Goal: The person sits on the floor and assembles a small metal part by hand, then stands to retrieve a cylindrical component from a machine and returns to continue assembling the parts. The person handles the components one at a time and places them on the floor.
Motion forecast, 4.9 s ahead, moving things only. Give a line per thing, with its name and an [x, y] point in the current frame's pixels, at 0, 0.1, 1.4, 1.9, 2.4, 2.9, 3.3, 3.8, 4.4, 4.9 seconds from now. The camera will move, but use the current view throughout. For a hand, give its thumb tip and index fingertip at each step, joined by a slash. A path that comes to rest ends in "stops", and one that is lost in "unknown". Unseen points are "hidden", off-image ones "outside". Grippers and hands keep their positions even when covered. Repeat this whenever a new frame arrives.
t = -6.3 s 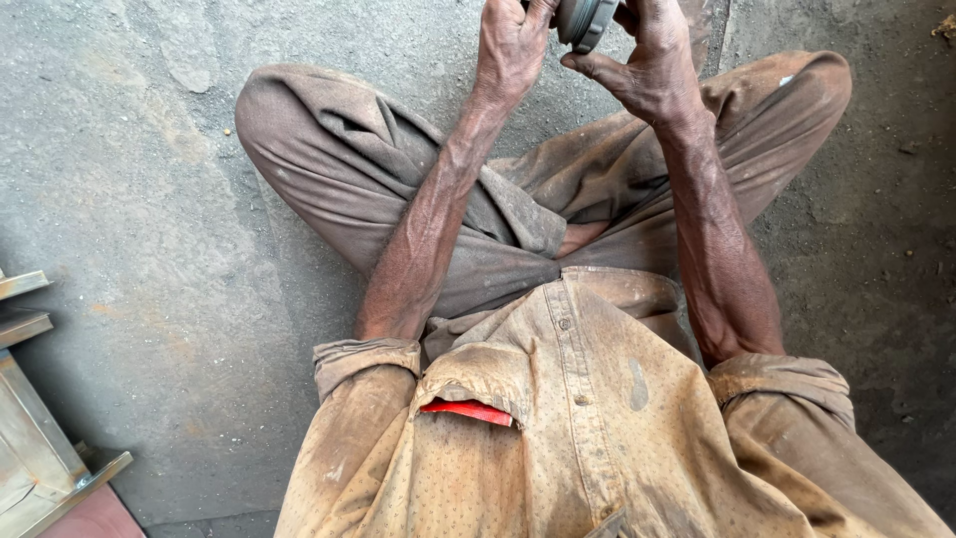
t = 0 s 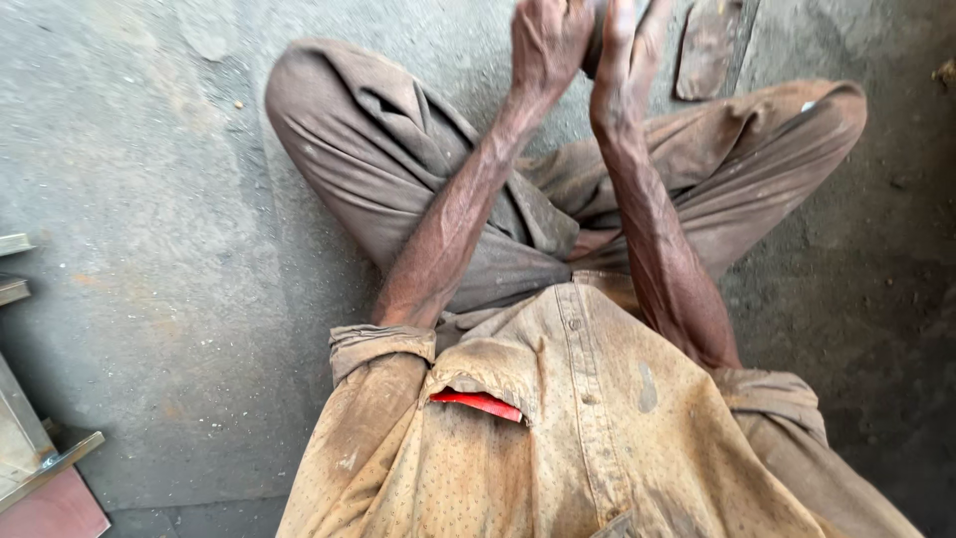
round grey air filter housing: [596, 37] [641, 21] [704, 101] [797, 69] outside outside [769, 6] outside outside outside
right hand: outside [636, 18]/outside [808, 104]/[733, 6] [704, 152]/outside unknown

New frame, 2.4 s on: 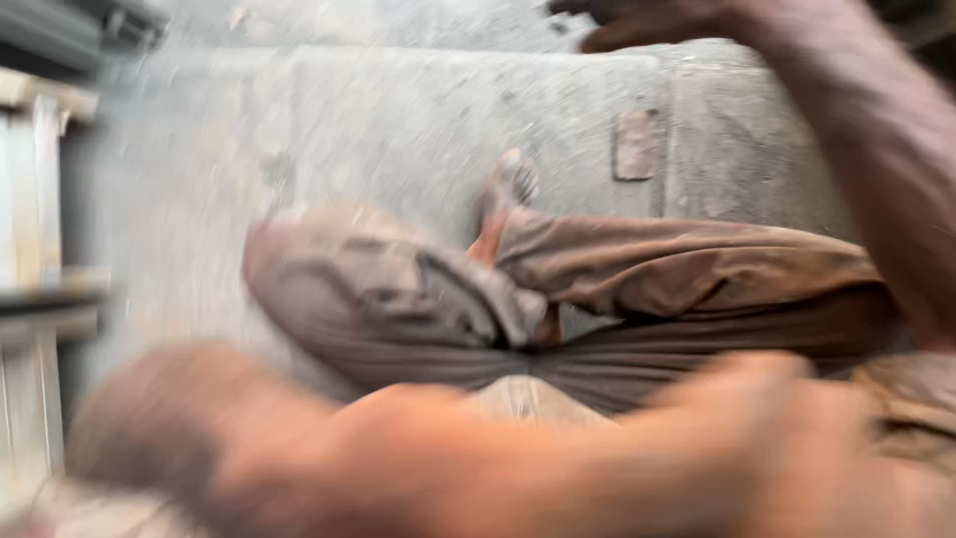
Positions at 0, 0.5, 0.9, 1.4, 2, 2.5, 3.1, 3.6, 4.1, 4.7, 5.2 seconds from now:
round grey air filter housing: outside outside [659, 108] outside outside outside outside outside outside outside outside
left hand: [772, 515]/[904, 498] outside outside [572, 396]/[582, 342] outside outside outside outside outside outside outside

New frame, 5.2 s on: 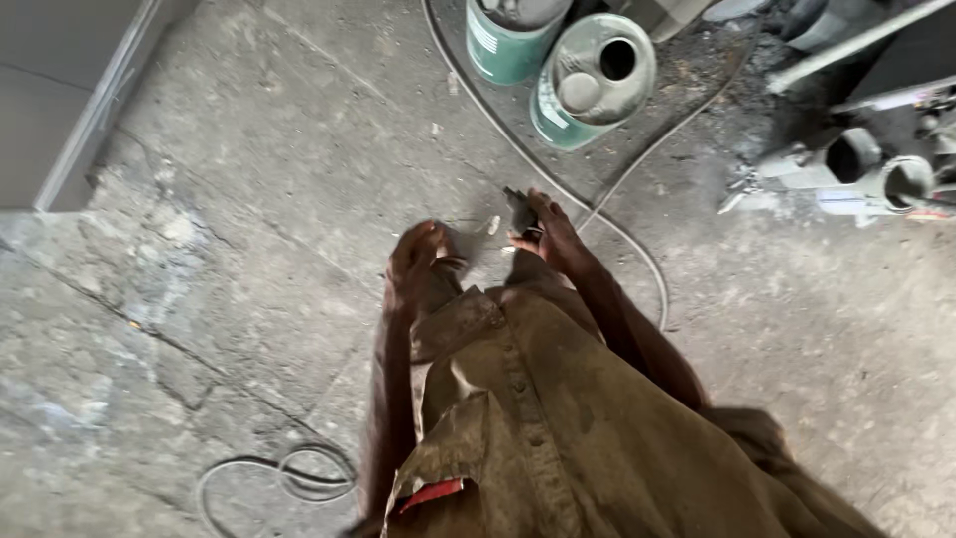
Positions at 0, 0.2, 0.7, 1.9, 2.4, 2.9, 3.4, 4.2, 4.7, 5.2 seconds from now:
round grey air filter housing: [524, 214] [492, 189] [411, 3] outside outside outside outside outside outside outside
left hand: [434, 241]/[431, 226] [400, 158]/[399, 141] outside outside outside outside outside outside outside outside
right hand: [534, 197]/[525, 198] [511, 173]/[500, 180] [403, 13]/[438, 12] outside outside outside outside outside outside outside

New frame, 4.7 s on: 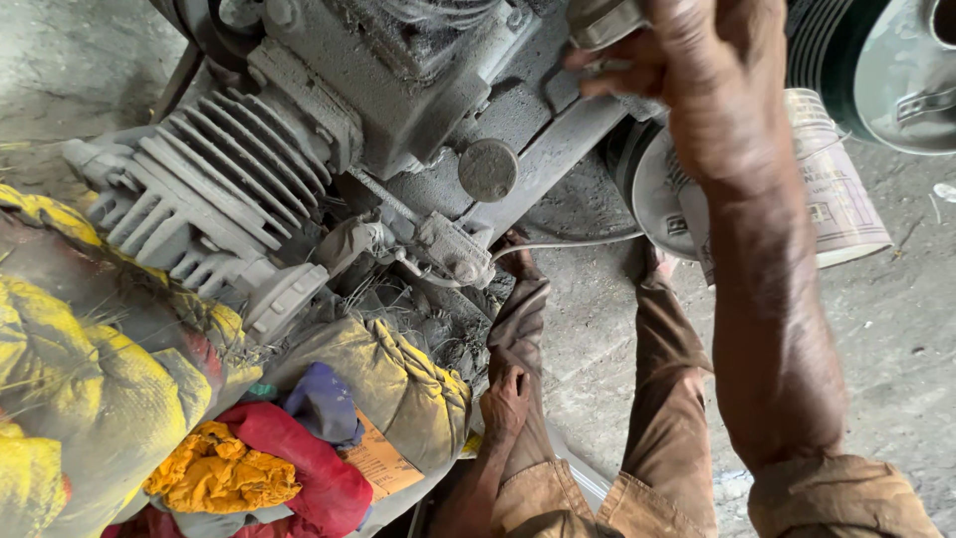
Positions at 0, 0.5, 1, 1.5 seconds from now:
left hand: [528, 373]/[520, 374] [547, 352]/[537, 346] [657, 6]/[650, 27] [512, 131]/[531, 69]
right hand: [673, 6]/outside outside/[637, 14] outside/[647, 65] [690, 48]/[640, 29]

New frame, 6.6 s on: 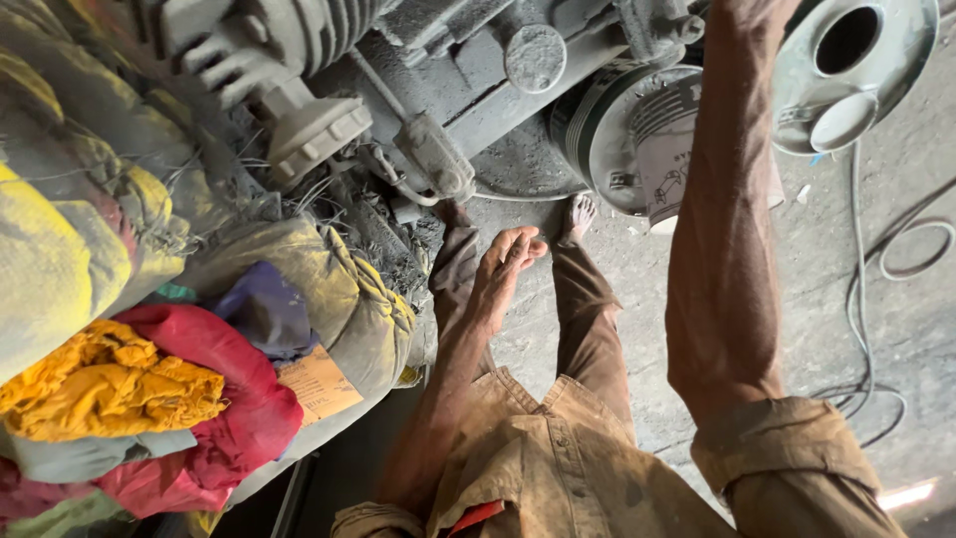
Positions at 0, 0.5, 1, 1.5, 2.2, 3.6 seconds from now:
round grey air filter housing: [317, 138] [317, 138] [317, 138] [353, 121] [357, 132] [362, 144]
left hand: [521, 236]/[534, 231] [507, 245]/[523, 240] [500, 245]/[514, 236] [375, 127]/[280, 103] [362, 130]/[317, 103] [297, 216]/[310, 178]

